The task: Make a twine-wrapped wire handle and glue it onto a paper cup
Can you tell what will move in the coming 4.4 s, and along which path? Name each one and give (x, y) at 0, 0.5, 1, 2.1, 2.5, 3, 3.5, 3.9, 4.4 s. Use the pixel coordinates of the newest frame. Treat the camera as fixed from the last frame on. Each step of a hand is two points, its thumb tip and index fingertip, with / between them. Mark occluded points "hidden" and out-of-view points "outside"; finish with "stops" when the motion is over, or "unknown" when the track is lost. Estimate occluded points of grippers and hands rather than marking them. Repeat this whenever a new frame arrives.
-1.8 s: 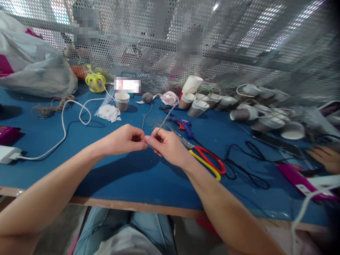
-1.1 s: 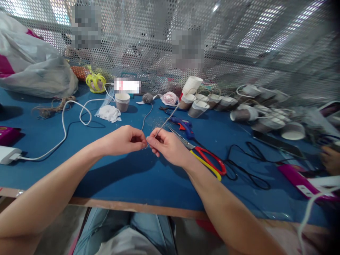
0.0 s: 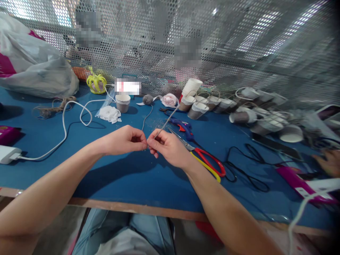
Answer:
twine-wrapped wire: (163, 127) (162, 127) (162, 127) (160, 126) (162, 127) (163, 127) (157, 134) (153, 138) (153, 132)
strand of twine: (144, 120) (145, 121) (145, 120) (144, 121) (144, 121) (145, 119) (147, 119) (147, 118) (149, 115)
left hand: (147, 147)/(143, 151) (142, 147)/(140, 151) (147, 147)/(141, 151) (148, 147)/(141, 151) (148, 147)/(142, 151) (146, 145)/(145, 145) (146, 148)/(153, 148) (151, 149)/(154, 152) (149, 130)/(147, 131)
right hand: (145, 139)/(150, 143) (146, 138)/(152, 143) (145, 140)/(149, 143) (145, 138)/(151, 145) (145, 141)/(150, 143) (146, 137)/(153, 143) (149, 140)/(155, 145) (148, 142)/(153, 149) (154, 130)/(152, 147)

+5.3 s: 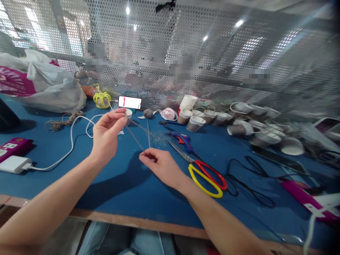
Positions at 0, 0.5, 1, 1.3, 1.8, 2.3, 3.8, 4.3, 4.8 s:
twine-wrapped wire: (135, 138) (147, 148) (145, 156) (144, 156) (146, 157) (151, 144) (151, 144) (131, 154) (128, 166)
strand of twine: (148, 132) (149, 129) (149, 131) (149, 131) (149, 130) (150, 131) (150, 132) (152, 139) (155, 142)
left hand: (127, 119)/(123, 118) (143, 139)/(143, 139) (147, 143)/(145, 143) (146, 142)/(145, 142) (149, 142)/(147, 142) (144, 137)/(143, 137) (144, 141)/(144, 140) (146, 143)/(144, 142) (146, 146)/(142, 145)
right hand: (141, 156)/(141, 161) (144, 152)/(149, 141) (146, 148)/(147, 150) (146, 148)/(145, 149) (149, 148)/(149, 150) (155, 144)/(155, 147) (155, 148)/(154, 152) (157, 147)/(155, 147) (197, 171)/(194, 164)

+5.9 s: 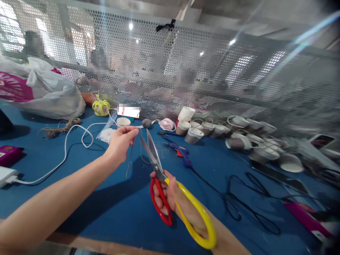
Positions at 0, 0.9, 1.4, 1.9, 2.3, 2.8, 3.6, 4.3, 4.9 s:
twine-wrapped wire: (130, 157) (132, 176) (129, 176) (128, 176) (133, 184) (125, 181) (146, 165) stops
red and yellow scissors: (166, 184) (158, 177) (169, 175) (176, 176) (169, 185) (179, 181) (191, 193) stops
strand of twine: (142, 152) (147, 143) (147, 148) stops
left hand: (140, 130)/(137, 131) (145, 145)/(141, 146) (143, 147)/(140, 148) (143, 147)/(139, 149) (144, 150)/(142, 151) (141, 150)/(138, 152) (149, 167)/(151, 170) (148, 167)/(150, 169) (150, 169)/(149, 168)
right hand: (171, 176)/(153, 175) (148, 175)/(148, 168) (160, 168)/(159, 172) (168, 181)/(168, 169) (157, 196)/(161, 173) (169, 182)/(172, 174) (152, 167)/(151, 172) stops

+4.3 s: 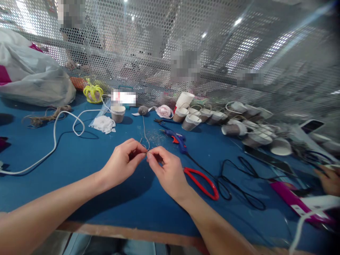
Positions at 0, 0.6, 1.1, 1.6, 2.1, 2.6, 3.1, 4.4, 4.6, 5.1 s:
twine-wrapped wire: (143, 152) (143, 153) (134, 146) (132, 144) (128, 139) (127, 138) (126, 138) (117, 155) stops
blue hot glue gun: (179, 138) (179, 138) (180, 138) (187, 124) (168, 145) (165, 149) (166, 148) (170, 146) (168, 145) (180, 139)
left hand: (144, 153)/(145, 155) (145, 155)/(144, 155) (142, 147)/(139, 147) (138, 143)/(137, 143) (133, 137)/(131, 137) stops
right hand: (149, 154)/(148, 160) (149, 155)/(147, 160) (178, 142)/(179, 143) (180, 136)/(181, 136) (160, 154)/(158, 157) (156, 155)/(161, 168) (155, 155)/(162, 170) (161, 152)/(156, 158) (159, 152)/(157, 160) (169, 148)/(167, 152)

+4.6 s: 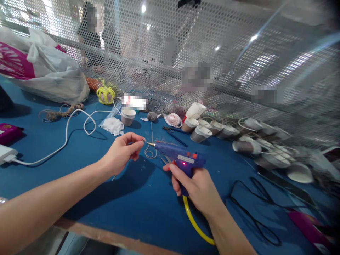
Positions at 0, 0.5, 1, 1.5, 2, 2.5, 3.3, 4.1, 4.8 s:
twine-wrapped wire: (126, 160) (126, 158) (136, 145) (138, 146) (133, 169) (148, 158) (138, 170) (150, 160) (149, 158)
blue hot glue gun: (181, 157) (194, 152) (208, 145) (190, 151) (193, 155) stops
left hand: (146, 142)/(142, 142) (145, 142)/(142, 141) (145, 144)/(142, 143) (146, 145)/(144, 144) (156, 155)/(150, 154) (155, 156)/(150, 156) (159, 161)/(152, 160) (160, 159)/(152, 160) (152, 159)/(151, 159)
right hand: (170, 163)/(166, 170) (182, 159)/(177, 163) (195, 148)/(198, 155) (185, 150)/(190, 158) (165, 152)/(154, 155) (170, 153)/(155, 156) (172, 152)/(157, 157) (173, 153)/(156, 157) (168, 153)/(154, 156)

